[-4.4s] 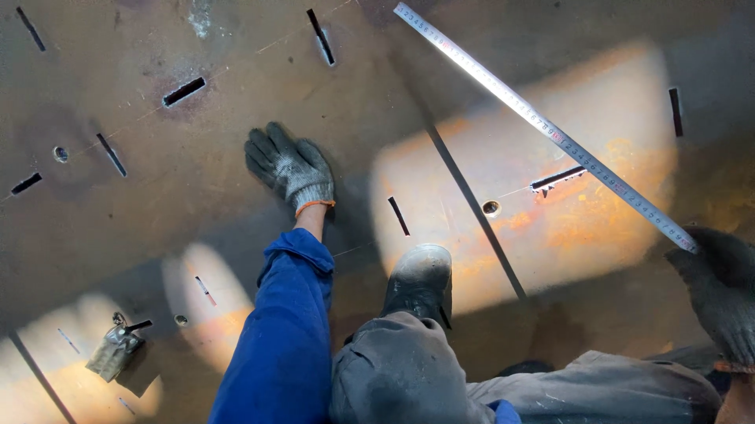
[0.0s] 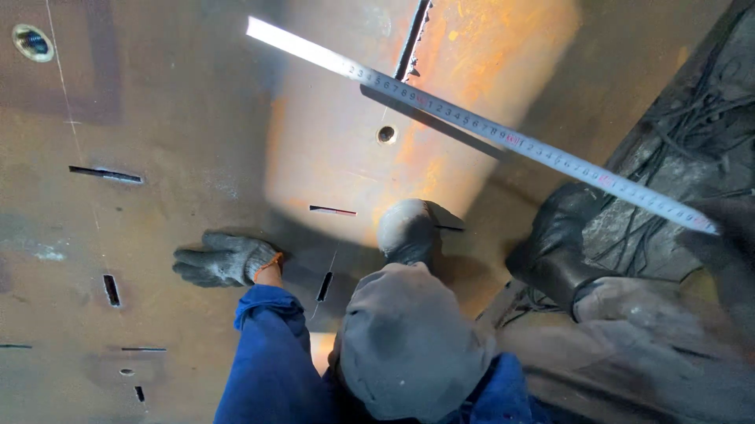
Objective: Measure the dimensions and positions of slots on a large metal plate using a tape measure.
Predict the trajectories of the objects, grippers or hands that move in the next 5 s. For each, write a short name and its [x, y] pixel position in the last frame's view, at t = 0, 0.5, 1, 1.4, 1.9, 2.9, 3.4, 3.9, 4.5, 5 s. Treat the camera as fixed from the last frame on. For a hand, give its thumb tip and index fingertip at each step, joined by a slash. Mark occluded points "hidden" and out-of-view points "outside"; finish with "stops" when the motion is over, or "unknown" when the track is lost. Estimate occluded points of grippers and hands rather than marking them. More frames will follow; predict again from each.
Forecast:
long steel measuring rule: hidden hidden hidden [504, 178] [498, 185] [533, 182] [524, 180] [487, 191] [481, 192] [528, 183]
left hand: [194, 216]/[162, 230] [199, 218]/[165, 235] [411, 191]/[399, 154] [444, 188]/[422, 143] [438, 190]/[418, 144] [412, 192]/[384, 148] [408, 196]/[382, 149] [419, 202]/[405, 152] [418, 206]/[403, 157] [407, 198]/[385, 151]

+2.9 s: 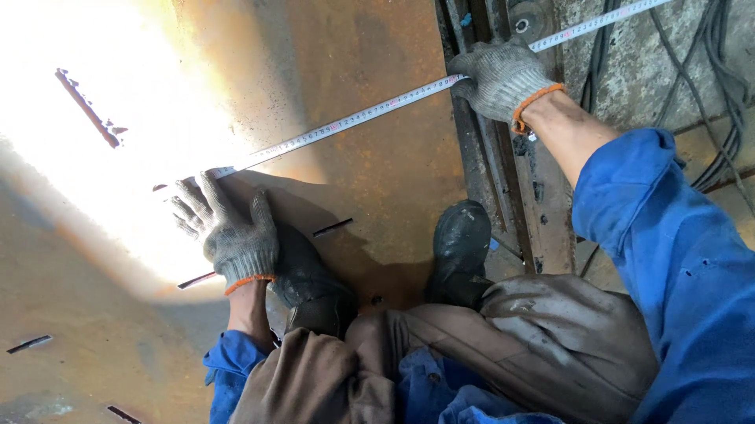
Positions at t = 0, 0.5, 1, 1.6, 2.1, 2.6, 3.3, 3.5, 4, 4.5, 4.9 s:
long steel measuring rule: [401, 101] [390, 103] [370, 131] [367, 134] [393, 107] [397, 109] [407, 114] [395, 128] [422, 133] [438, 124] [434, 119]
left hand: [262, 196]/[198, 174] [261, 201]/[198, 176] [278, 199]/[223, 165] [279, 204]/[225, 170] [259, 205]/[199, 178] [258, 201]/[200, 172] [260, 202]/[204, 169] [263, 209]/[204, 177] [267, 211]/[213, 177] [263, 191]/[222, 163] [254, 187]/[214, 156]
right hand: [460, 86]/[454, 70] [456, 85]/[448, 72] [512, 102]/[511, 98] [495, 109]/[497, 100] [458, 87]/[449, 74] [464, 93]/[459, 79] [475, 101]/[469, 89] [468, 113]/[466, 96] [474, 124]/[465, 112] [474, 119]/[464, 118] [471, 118]/[466, 114]

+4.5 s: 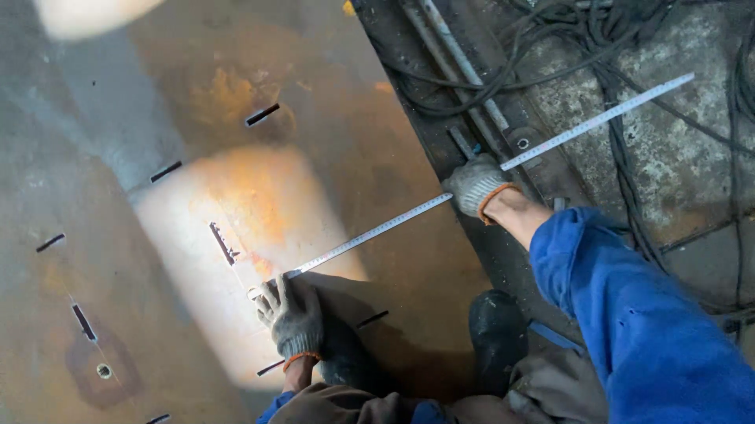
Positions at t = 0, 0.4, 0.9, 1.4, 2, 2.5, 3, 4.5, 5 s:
long steel measuring rule: [431, 204] [428, 201] [430, 205] [420, 204] [417, 206] [429, 203] [426, 200] [416, 212] [418, 212]
left hand: [310, 289]/[279, 273] [303, 287]/[273, 270] [298, 283]/[269, 266] [299, 288]/[270, 274] [294, 288]/[267, 274] [296, 285]/[267, 268] [291, 284]/[269, 272] [302, 286]/[275, 272] [300, 287]/[272, 273]
right hand: [458, 192]/[454, 193] [454, 192]/[451, 190] [457, 197]/[453, 197] [450, 193]/[447, 191] [450, 199]/[444, 195] [459, 196]/[450, 196] [456, 186]/[446, 186] [473, 182]/[462, 172] [470, 186]/[462, 175]

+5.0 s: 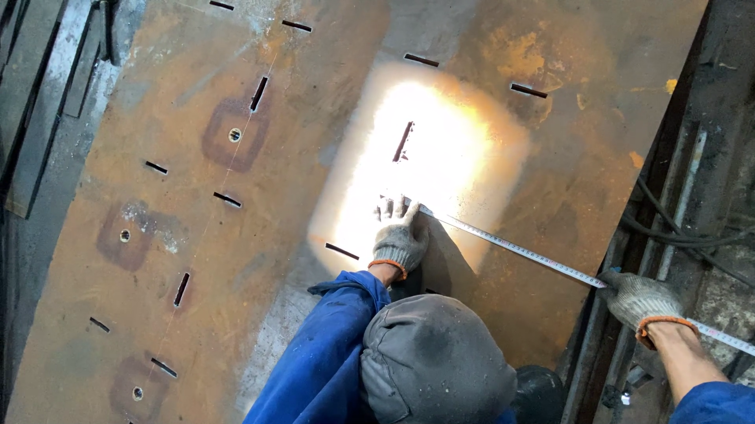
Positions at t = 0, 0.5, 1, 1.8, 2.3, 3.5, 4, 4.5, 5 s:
long steel measuring rule: [560, 269] [567, 272] [576, 263] [587, 265] [581, 267] [569, 271] [571, 278] [566, 280] [582, 285]
left hand: [425, 229]/[417, 201] [426, 229]/[418, 201] [431, 222]/[422, 198] [437, 219]/[427, 195] [438, 218]/[430, 193] [436, 215]/[425, 190] [431, 216]/[426, 187] [433, 216]/[428, 186] [427, 218]/[421, 191]
right hand: [607, 291]/[601, 279] [607, 290]/[606, 283] [607, 280]/[597, 272] [617, 282]/[603, 274] [612, 282]/[598, 272] [601, 280]/[598, 278] [582, 259]/[590, 255] [570, 258]/[573, 272] [605, 285]/[614, 281]

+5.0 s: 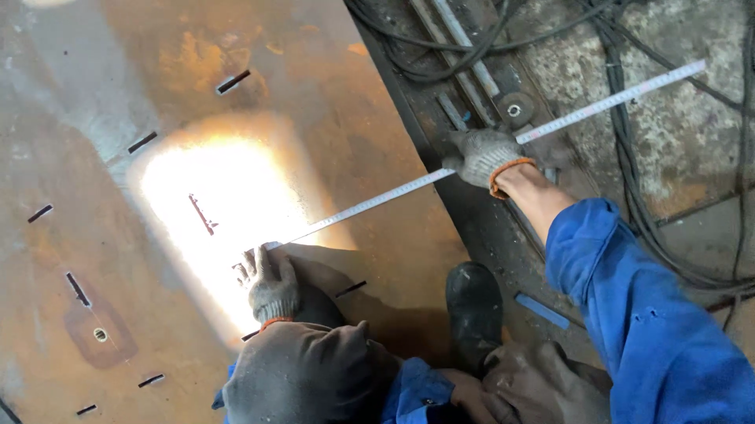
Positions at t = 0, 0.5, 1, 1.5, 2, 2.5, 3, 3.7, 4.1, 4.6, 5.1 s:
long steel measuring rule: [436, 175] [417, 155] [397, 131] [392, 135] [384, 138] [377, 131] [398, 209] [413, 220] [408, 193] [407, 188] [381, 210]
left hand: [286, 259]/[261, 245] [271, 250]/[247, 236] [273, 243]/[248, 222] [271, 241]/[247, 217] [269, 248]/[243, 227] [248, 269]/[246, 269] [289, 363]/[277, 351] [300, 313]/[290, 300] [319, 295]/[287, 282] stops
right hand: [446, 162]/[454, 144] [496, 124]/[497, 96] [465, 271]/[460, 254] [460, 281]/[451, 268] [454, 268]/[447, 246] [469, 218]/[473, 202] [452, 148]/[445, 159] [507, 158]/[504, 165] [474, 154]/[474, 161] [472, 147]/[472, 156] [464, 154]/[463, 163]

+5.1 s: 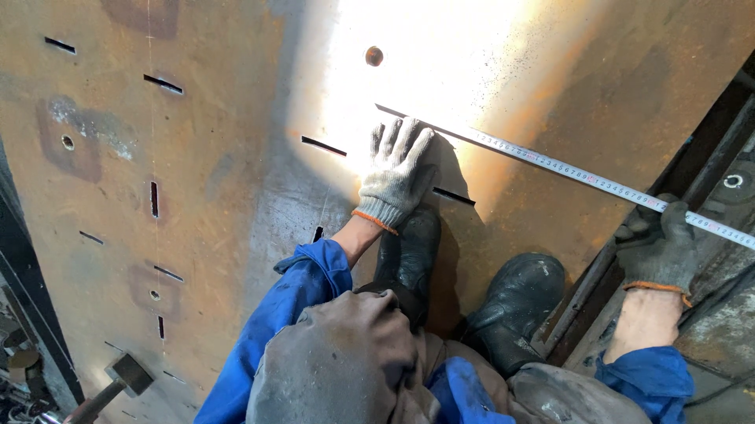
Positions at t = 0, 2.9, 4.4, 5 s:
long steel measuring rule: [572, 172] hidden [581, 116] [581, 133]
left hand: [432, 172]/[428, 131] [454, 129]/[424, 78] [443, 137]/[412, 70] [437, 141]/[411, 86]

